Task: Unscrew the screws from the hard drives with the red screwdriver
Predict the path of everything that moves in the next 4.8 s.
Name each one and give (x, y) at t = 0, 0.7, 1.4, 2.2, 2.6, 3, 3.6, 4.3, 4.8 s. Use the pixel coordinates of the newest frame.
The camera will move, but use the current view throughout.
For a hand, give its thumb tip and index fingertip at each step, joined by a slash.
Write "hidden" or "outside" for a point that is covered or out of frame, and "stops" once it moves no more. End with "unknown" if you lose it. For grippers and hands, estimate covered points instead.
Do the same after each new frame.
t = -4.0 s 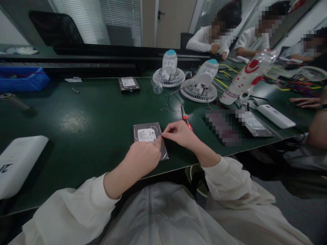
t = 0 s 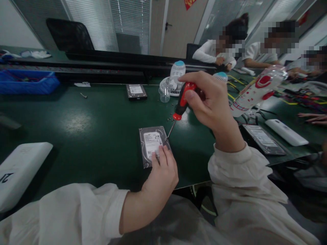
red and black screwdriver: (181, 107) (188, 105) (188, 108) (189, 109) (188, 107) (189, 108) stops
right hand: (180, 93)/(176, 82) (186, 92)/(182, 72) (183, 95)/(181, 77) (181, 97)/(181, 75) (179, 100)/(183, 67) (183, 95)/(182, 74) (187, 95)/(180, 73) (183, 97)/(182, 69) (183, 100)/(180, 71)

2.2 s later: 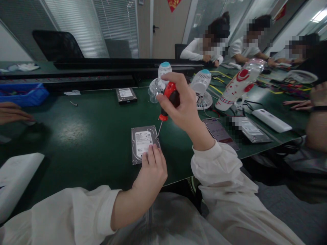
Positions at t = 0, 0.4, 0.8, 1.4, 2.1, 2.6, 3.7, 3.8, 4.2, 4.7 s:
right hand: (159, 96)/(158, 76) (158, 99)/(157, 70) (161, 95)/(158, 76) (164, 94)/(157, 75) (161, 96)/(158, 71) (159, 99)/(155, 74) (163, 98)/(155, 76) (160, 99)/(155, 79) (164, 97)/(157, 74) (162, 98)/(159, 76)

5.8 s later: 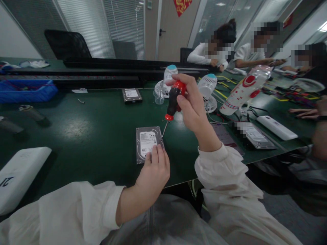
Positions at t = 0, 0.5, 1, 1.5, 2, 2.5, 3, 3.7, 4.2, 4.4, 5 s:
left hand: (160, 162)/(164, 150) (160, 161)/(164, 149) (163, 163)/(165, 155) stops
right hand: (178, 97)/(170, 78) (176, 96)/(173, 79) (169, 103)/(166, 80) (171, 99)/(170, 82) (172, 99)/(168, 79) (175, 98)/(169, 77) (176, 99)/(169, 75) (175, 101)/(169, 81) (175, 102)/(169, 78) (171, 103)/(169, 78) (169, 105)/(170, 79)

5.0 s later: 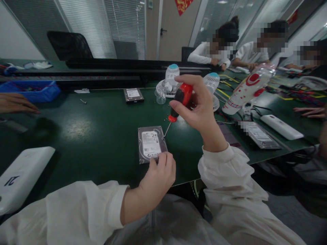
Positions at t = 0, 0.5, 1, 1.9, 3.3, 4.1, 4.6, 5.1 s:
right hand: (172, 105)/(173, 78) (174, 101)/(174, 79) (176, 100)/(174, 83) (174, 103)/(172, 80) (176, 101)/(179, 74) (182, 99)/(176, 71) (179, 100)/(176, 77) (188, 98)/(177, 74)

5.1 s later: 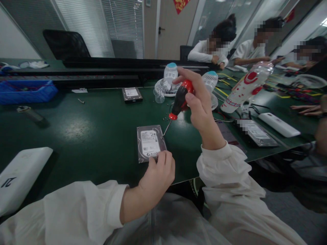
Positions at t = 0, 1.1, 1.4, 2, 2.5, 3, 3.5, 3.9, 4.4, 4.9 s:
right hand: (187, 96)/(176, 72) (176, 99)/(178, 70) (181, 97)/(175, 72) (177, 99)/(174, 73) (176, 100)/(173, 75) (178, 99)/(173, 74) (180, 96)/(173, 68) (184, 95)/(173, 68) (177, 97)/(172, 72) (175, 99)/(171, 75)

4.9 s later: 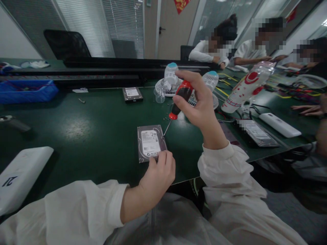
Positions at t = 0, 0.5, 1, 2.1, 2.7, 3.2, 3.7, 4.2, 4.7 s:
right hand: (176, 99)/(172, 74) (171, 101)/(169, 77) (175, 99)/(174, 80) (183, 94)/(172, 74) (179, 97)/(175, 75) (179, 95)/(179, 74) (177, 97)/(176, 74) (181, 97)/(176, 76) (175, 102)/(178, 77)

